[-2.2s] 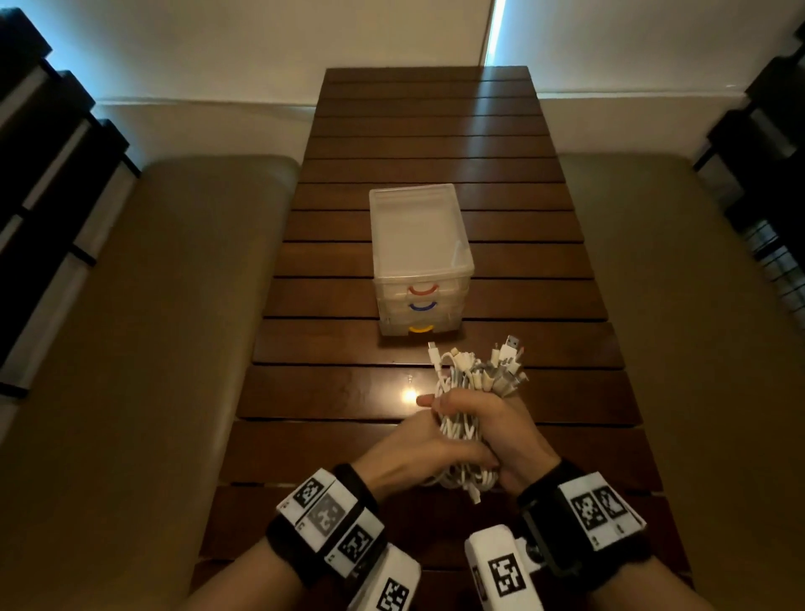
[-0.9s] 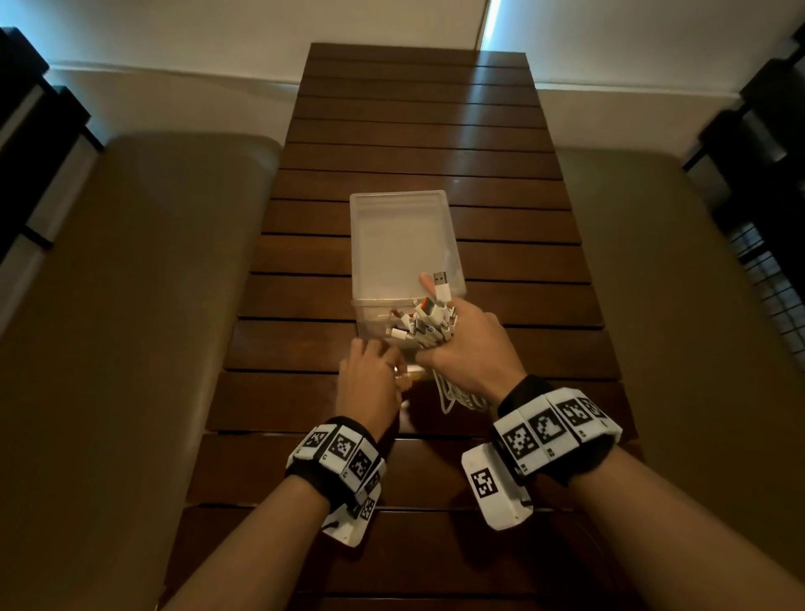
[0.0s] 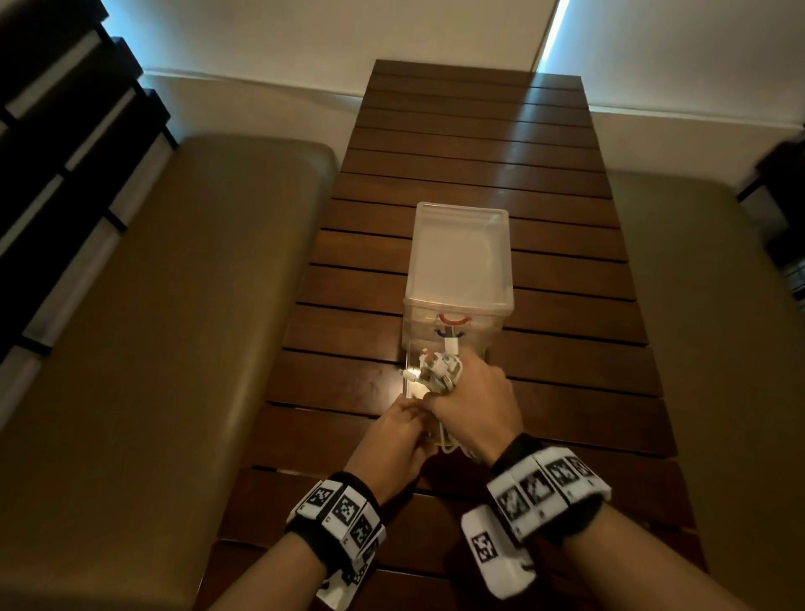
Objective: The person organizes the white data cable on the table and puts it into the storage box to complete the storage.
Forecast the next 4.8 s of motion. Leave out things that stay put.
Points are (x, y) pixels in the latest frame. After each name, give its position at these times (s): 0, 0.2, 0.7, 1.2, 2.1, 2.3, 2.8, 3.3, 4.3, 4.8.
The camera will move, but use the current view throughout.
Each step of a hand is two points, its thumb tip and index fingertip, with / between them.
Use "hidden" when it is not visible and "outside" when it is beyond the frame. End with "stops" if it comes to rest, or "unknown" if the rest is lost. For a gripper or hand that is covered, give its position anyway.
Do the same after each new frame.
bundle of white data cables: (441, 388) (442, 394) (442, 398) (448, 404) (443, 403) (442, 400) (445, 387) (444, 381) (441, 382) (437, 384)
left hand: (435, 441)/(441, 426) (445, 438)/(445, 428) (450, 446)/(433, 399) (435, 443)/(440, 381) (492, 390)/(438, 389) (471, 396)/(437, 390) (449, 382)/(433, 390) (462, 375)/(430, 379) (461, 383)/(436, 379) (448, 358)/(449, 383)
right hand: (421, 395)/(434, 372) (424, 394)/(429, 388) (424, 384)/(425, 390) (422, 384)/(416, 394) (427, 364)/(420, 363) (422, 363)/(416, 372) (457, 360)/(454, 351) (425, 455)/(451, 345) (419, 434)/(445, 340) (416, 426)/(448, 339)

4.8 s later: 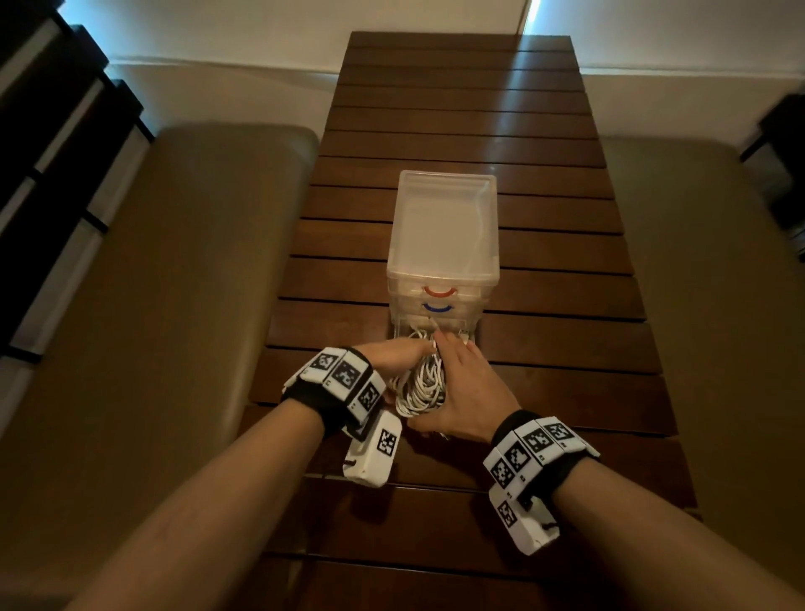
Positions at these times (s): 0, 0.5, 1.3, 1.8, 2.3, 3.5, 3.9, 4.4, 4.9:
bundle of white data cables: (424, 375) (430, 359) (427, 344) (430, 358) (431, 354) (434, 361) (435, 358) (434, 362) (426, 361)
translucent plastic storage box with drawers: (443, 248) (443, 248) (453, 230) (441, 247) stops
clear drawer with yellow handle: (431, 368) (431, 368) (429, 349) (432, 366) (429, 359) stops
left hand: (434, 348)/(436, 374) (420, 345)/(402, 325) (438, 320)/(423, 299) (430, 336)/(416, 321) (423, 356)/(419, 348) (431, 356)/(421, 324) (430, 355)/(430, 321) (434, 353)/(431, 322) (422, 338)/(417, 309)
right hand: (404, 420)/(435, 327) (403, 401)/(432, 314) (411, 383)/(435, 304) (423, 387)/(440, 321) (419, 394)/(432, 320) (452, 393)/(438, 346) (441, 379)/(446, 345) (424, 423)/(437, 336) (396, 411)/(425, 328)

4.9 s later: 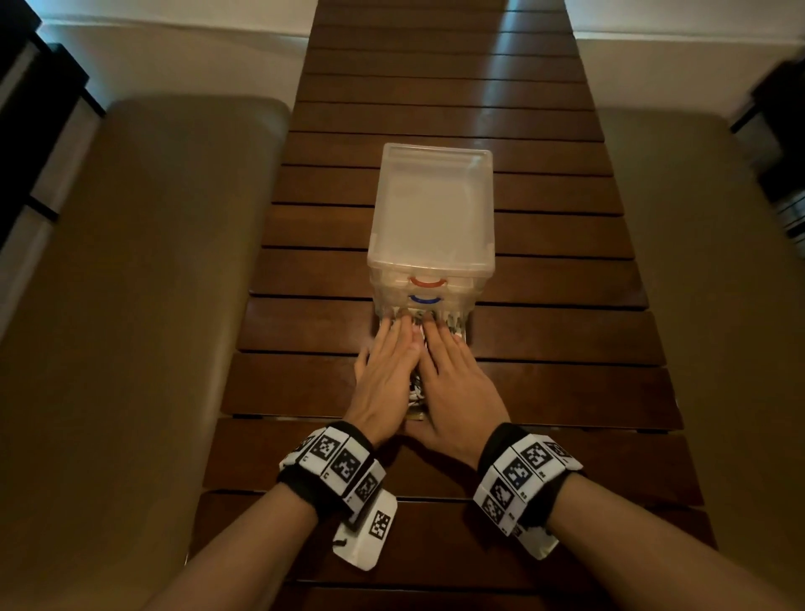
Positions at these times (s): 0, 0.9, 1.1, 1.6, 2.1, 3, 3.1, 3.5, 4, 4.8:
bundle of white data cables: (418, 365) (410, 361) (409, 356) (411, 357) (411, 356) (408, 350) (406, 350) (412, 353) (414, 354) (418, 367)
left hand: (413, 340)/(406, 307) (398, 353)/(397, 311) (395, 343)/(360, 299) (404, 351)/(386, 308) (406, 354)/(399, 312) (352, 229)/(346, 205) (388, 185)/(367, 146) (443, 196)/(417, 132) (441, 198)/(415, 143) (440, 213)/(413, 160)
right hand: (386, 422)/(415, 328) (384, 422)/(393, 345) (385, 422)/(392, 347) (384, 427)/(395, 334) (379, 421)/(395, 336) (391, 371)/(404, 320) (392, 371)/(404, 321) (401, 368)/(404, 323) (405, 367)/(403, 321) (409, 422)/(412, 340)

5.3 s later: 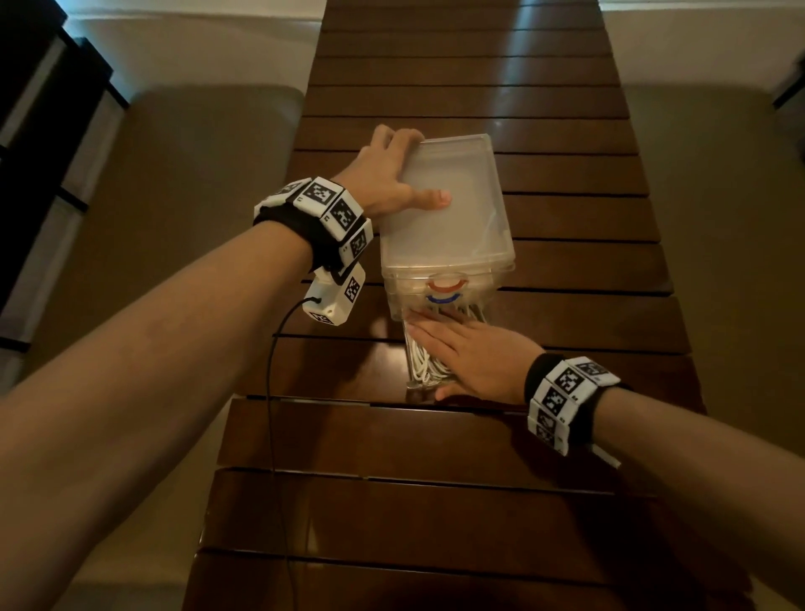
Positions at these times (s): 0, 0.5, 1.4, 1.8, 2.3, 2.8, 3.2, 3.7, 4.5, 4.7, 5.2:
bundle of white data cables: (431, 353) (442, 343) (440, 334) (432, 335) (430, 338) (431, 343) (450, 337) (447, 330) (453, 336) (450, 337) (442, 332)
left hand: (445, 199)/(419, 144) (452, 200)/(426, 144) (451, 201)/(424, 146) (450, 201)/(424, 143) (450, 202)/(423, 146) (460, 209)/(435, 152) (448, 204)/(418, 150) stops
right hand: (430, 394)/(412, 325) (443, 387)/(415, 343) (403, 368)/(410, 357) (400, 350)/(406, 339) (403, 349)/(411, 343) (412, 370)/(407, 359) (404, 362)/(413, 339) (421, 357)/(412, 363) (447, 408)/(437, 350) (457, 389)/(430, 340) (492, 378)/(465, 348)

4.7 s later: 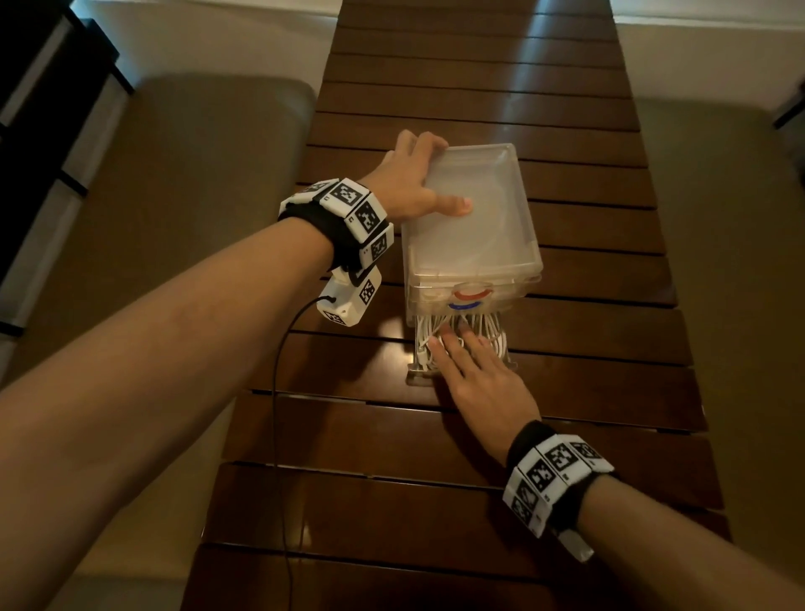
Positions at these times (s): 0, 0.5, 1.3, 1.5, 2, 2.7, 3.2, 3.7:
bundle of white data cables: (460, 339) (452, 333) (444, 327) (442, 328) (450, 329) (451, 328) (450, 326) hidden
clear drawer with yellow handle: (459, 346) (455, 340) (452, 332) (452, 332) (451, 338) (452, 333) stops
left hand: (469, 207)/(441, 153) (467, 204)/(440, 152) (463, 204)/(438, 150) (465, 207)/(440, 151) (461, 209)/(443, 152) (380, 254)/(389, 219) (432, 346)/(405, 290) (435, 343)/(398, 288)
right hand: (465, 391)/(441, 341) (501, 381)/(475, 350) (479, 362)/(463, 325) (473, 361)/(460, 328) (469, 359)/(497, 290) (471, 344)/(494, 292) stops

